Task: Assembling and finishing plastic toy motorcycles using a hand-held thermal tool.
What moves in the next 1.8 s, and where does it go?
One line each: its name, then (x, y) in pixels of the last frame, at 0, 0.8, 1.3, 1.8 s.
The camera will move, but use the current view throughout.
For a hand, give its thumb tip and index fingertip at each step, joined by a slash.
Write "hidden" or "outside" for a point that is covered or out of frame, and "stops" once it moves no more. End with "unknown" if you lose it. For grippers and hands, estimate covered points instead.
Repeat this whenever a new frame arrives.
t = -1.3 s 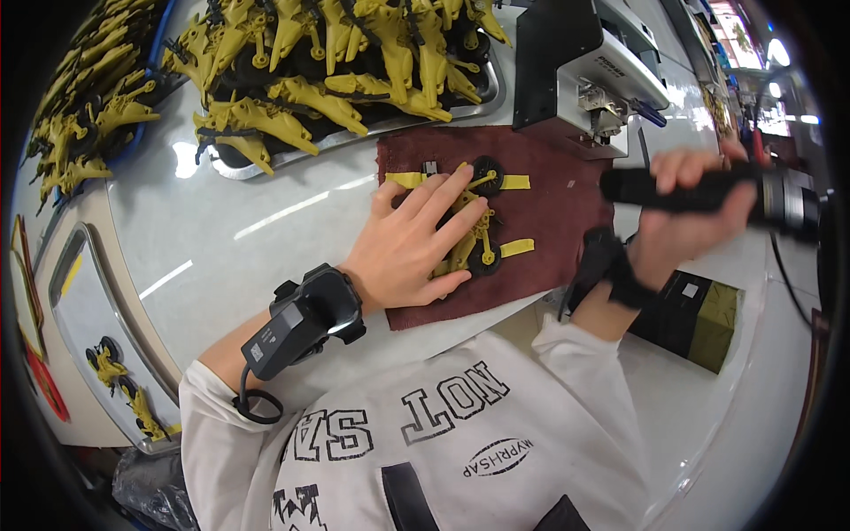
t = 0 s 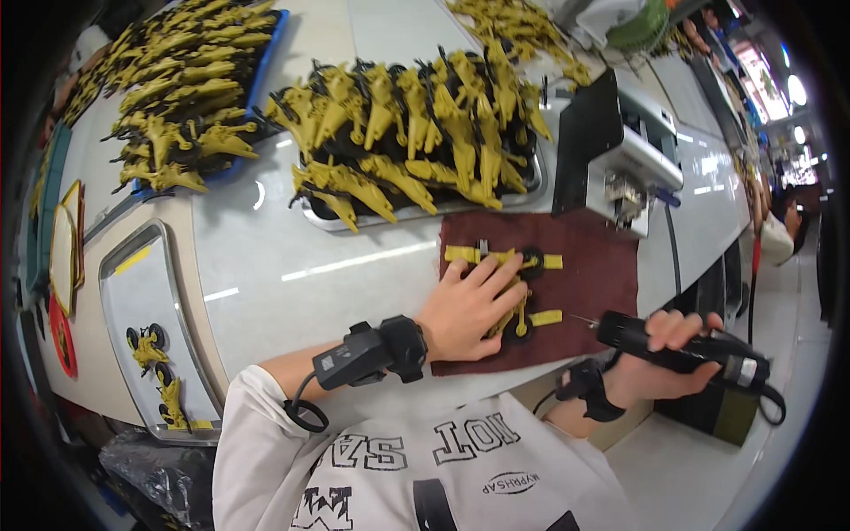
black hand-held electric tool: (680, 348) (664, 306) (665, 289) (662, 288)
left hand: (498, 330)/(526, 285) (373, 253)/(356, 162) (499, 189)/(501, 110) (507, 174)/(500, 127)
right hand: (716, 372)/(712, 309) (679, 295)/(677, 269) (674, 276)/(673, 254) (671, 276)/(671, 251)

